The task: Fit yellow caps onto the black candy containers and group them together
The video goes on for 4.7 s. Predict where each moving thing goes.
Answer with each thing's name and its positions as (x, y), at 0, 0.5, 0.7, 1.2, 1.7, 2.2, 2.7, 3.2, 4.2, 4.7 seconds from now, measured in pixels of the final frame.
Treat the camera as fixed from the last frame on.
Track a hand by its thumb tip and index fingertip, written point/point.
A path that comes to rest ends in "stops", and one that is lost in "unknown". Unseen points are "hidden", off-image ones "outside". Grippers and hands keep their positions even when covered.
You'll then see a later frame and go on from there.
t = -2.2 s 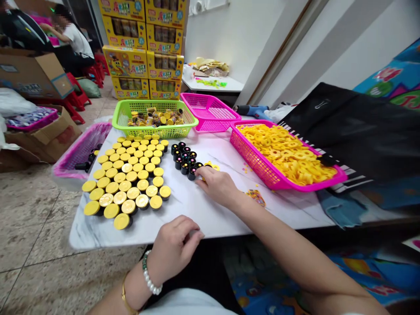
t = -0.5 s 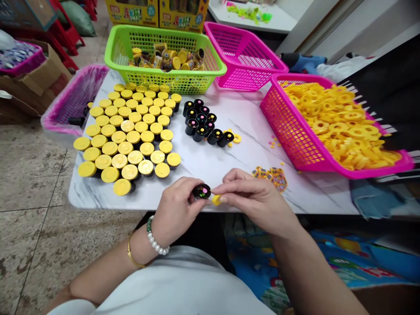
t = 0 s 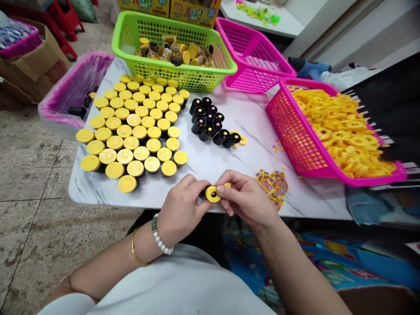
black candy container: (210, 196) (208, 196) (210, 196) (210, 197) (209, 195) (205, 197) (210, 198) (204, 217) hidden hidden
yellow flip cap: (213, 193) (214, 193) (216, 193) (213, 194) (214, 193) (210, 194) (215, 196) (207, 213) hidden hidden
black candy container: (232, 140) (232, 140) (232, 140) (232, 140) (232, 140) (232, 140) (232, 140) (232, 140) (232, 140) (221, 179)
yellow flip cap: hidden hidden hidden hidden hidden hidden hidden hidden (261, 132) (234, 161)
left hand: (207, 197)/(212, 189) (208, 200)/(213, 195) (218, 198)/(217, 194) (218, 203)/(217, 186) (213, 201)/(217, 190) (212, 197)/(202, 201) (201, 195)/(201, 197) (208, 222)/(218, 207) (219, 251)/(229, 243) (215, 198)/(216, 173)
right hand: (215, 187)/(219, 190) (211, 188)/(217, 189) (211, 188)/(217, 188) (211, 185)/(218, 183) (216, 195)/(215, 188) (198, 200)/(212, 191) (200, 207)/(203, 194) (222, 190)/(219, 182) (258, 132)/(247, 124) (223, 182)/(219, 171)

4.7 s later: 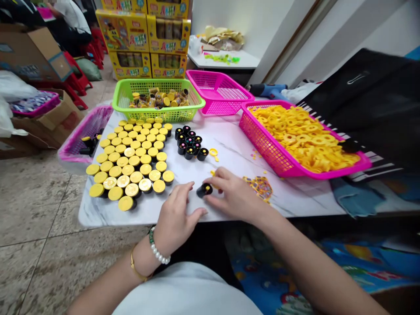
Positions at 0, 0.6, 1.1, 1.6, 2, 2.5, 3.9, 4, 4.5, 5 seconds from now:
black candy container: (205, 190) (197, 199) (196, 201) (196, 203) (196, 202) (196, 203) hidden hidden hidden hidden
yellow flip cap: (213, 173) (217, 194) (204, 202) (199, 201) (199, 199) (199, 200) hidden hidden hidden hidden
black candy container: (203, 154) (203, 154) (203, 154) (203, 154) (203, 154) (203, 154) (203, 154) (203, 154) (195, 190) (192, 200)
yellow flip cap: (214, 153) (214, 153) (214, 153) (214, 153) (214, 153) (214, 153) (214, 153) (214, 153) (214, 153) (212, 172)
left hand: (202, 207)/(198, 186) (195, 204)/(198, 196) (198, 206)/(199, 196) (198, 206)/(199, 200) (198, 208)/(199, 203) (200, 205)/(199, 194) (89, 122)/(76, 121) (90, 129)/(73, 121) (192, 215)/(190, 188) (196, 204)/(194, 194)
right hand: (207, 193)/(203, 183) (213, 195)/(205, 183) (203, 200)/(202, 193) (197, 195)/(204, 196) (196, 193)/(205, 196) (196, 192)/(203, 192) (219, 166)/(221, 172) (212, 159)/(218, 156) (198, 197)/(191, 188) (204, 210)/(209, 173)

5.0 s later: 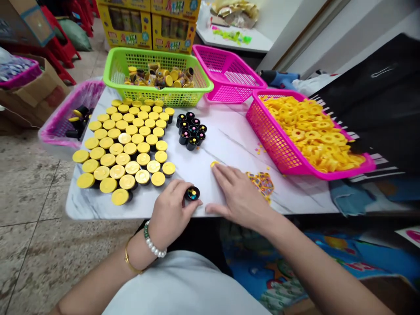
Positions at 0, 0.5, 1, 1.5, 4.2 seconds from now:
yellow flip cap: (214, 164) (200, 198) (199, 196) (198, 196) hidden
black candy container: (184, 137) (184, 137) (184, 137) (184, 137) (195, 185)
left hand: (197, 199)/(195, 189) (195, 201)/(196, 193) (197, 203)/(196, 201) (195, 195)/(199, 206) unknown
right hand: (204, 204)/(212, 166) (199, 198)/(202, 199) (193, 190)/(200, 190) (193, 191)/(200, 190) (201, 189)/(202, 176)

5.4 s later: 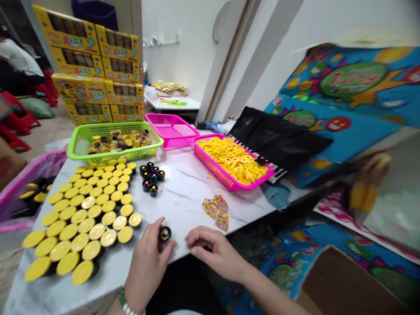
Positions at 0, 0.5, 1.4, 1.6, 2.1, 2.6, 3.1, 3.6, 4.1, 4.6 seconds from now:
handful of yellow caps: hidden hidden (208, 179) (196, 190) stops
yellow flip cap: hidden hidden hidden hidden (182, 224) (185, 234) (171, 235) stops
left hand: (171, 238)/(165, 220) (172, 238)/(170, 225) (172, 238)/(170, 224) (173, 239)/(171, 225) (173, 239)/(169, 232) (174, 241)/(170, 232) (176, 243)/(172, 237) (177, 243)/(172, 239) (176, 243)/(177, 242) (168, 230)/(169, 254)

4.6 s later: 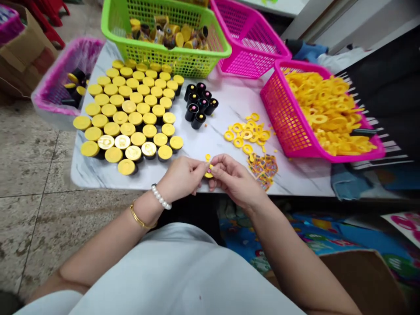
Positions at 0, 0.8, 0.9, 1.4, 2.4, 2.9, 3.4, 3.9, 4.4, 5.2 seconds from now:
black candy container: (207, 175) (211, 181) (210, 183) (187, 165) (179, 162) stops
yellow flip cap: (209, 171) (214, 178) (212, 180) (189, 161) (179, 159) stops
black candy container: (198, 121) (198, 121) (198, 121) (198, 121) (208, 160) (204, 174) (204, 174) (203, 178) (204, 178) (207, 177)
yellow flip cap: hidden hidden hidden hidden (257, 148) (243, 154) (211, 177) (206, 174) (208, 173) (210, 174)
left hand: (209, 168)/(204, 188) (211, 184)/(210, 181) (211, 184)/(211, 179) (197, 183)/(206, 181) (203, 178)/(199, 153) (205, 181)/(204, 170) (206, 182)/(205, 175) (208, 181)/(205, 179) (207, 181)/(204, 181) (207, 171)/(209, 180)
right hand: (210, 171)/(211, 168) (209, 177)/(214, 172) (209, 175)/(214, 173) (191, 150)/(195, 159) (209, 163)/(208, 156) (242, 157)/(244, 152) (218, 181)/(210, 179) (206, 172)/(210, 170) (205, 171)/(213, 171) (207, 168)/(212, 169)

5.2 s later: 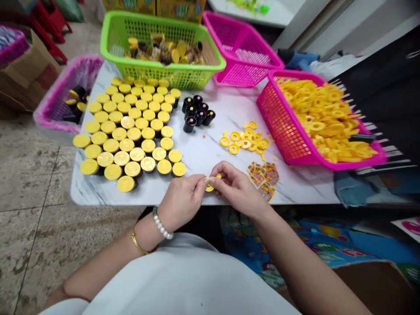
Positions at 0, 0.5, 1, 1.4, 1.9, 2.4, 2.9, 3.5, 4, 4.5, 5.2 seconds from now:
black candy container: (208, 187) (206, 189) (203, 188) (207, 159) (188, 150) stops
yellow flip cap: (211, 185) (210, 186) (206, 185) (210, 155) (189, 148) stops
black candy container: (189, 124) (189, 124) (189, 124) (189, 124) (189, 124) (188, 121) (216, 181) (208, 187) (211, 188) stops
yellow flip cap: hidden hidden hidden hidden hidden hidden hidden (246, 152) (229, 195) (213, 186) (213, 186)
left hand: (207, 182)/(210, 191) (210, 192)/(209, 181) (207, 191)/(204, 186) (205, 192)/(203, 194) (207, 193)/(204, 200) (208, 194)/(204, 201) (210, 191)/(209, 174) (208, 193)/(209, 179) (210, 194)/(211, 183) (208, 194)/(210, 188) (218, 196)/(214, 180)
right hand: (207, 179)/(213, 179) (217, 178)/(212, 177) (205, 185)/(207, 180) (202, 159)/(206, 156) (207, 120)/(205, 119) (187, 125)/(187, 119) (225, 186)/(223, 182) (240, 155)/(239, 150) (227, 191)/(232, 192) (210, 179)/(216, 180) (216, 179)/(218, 181)

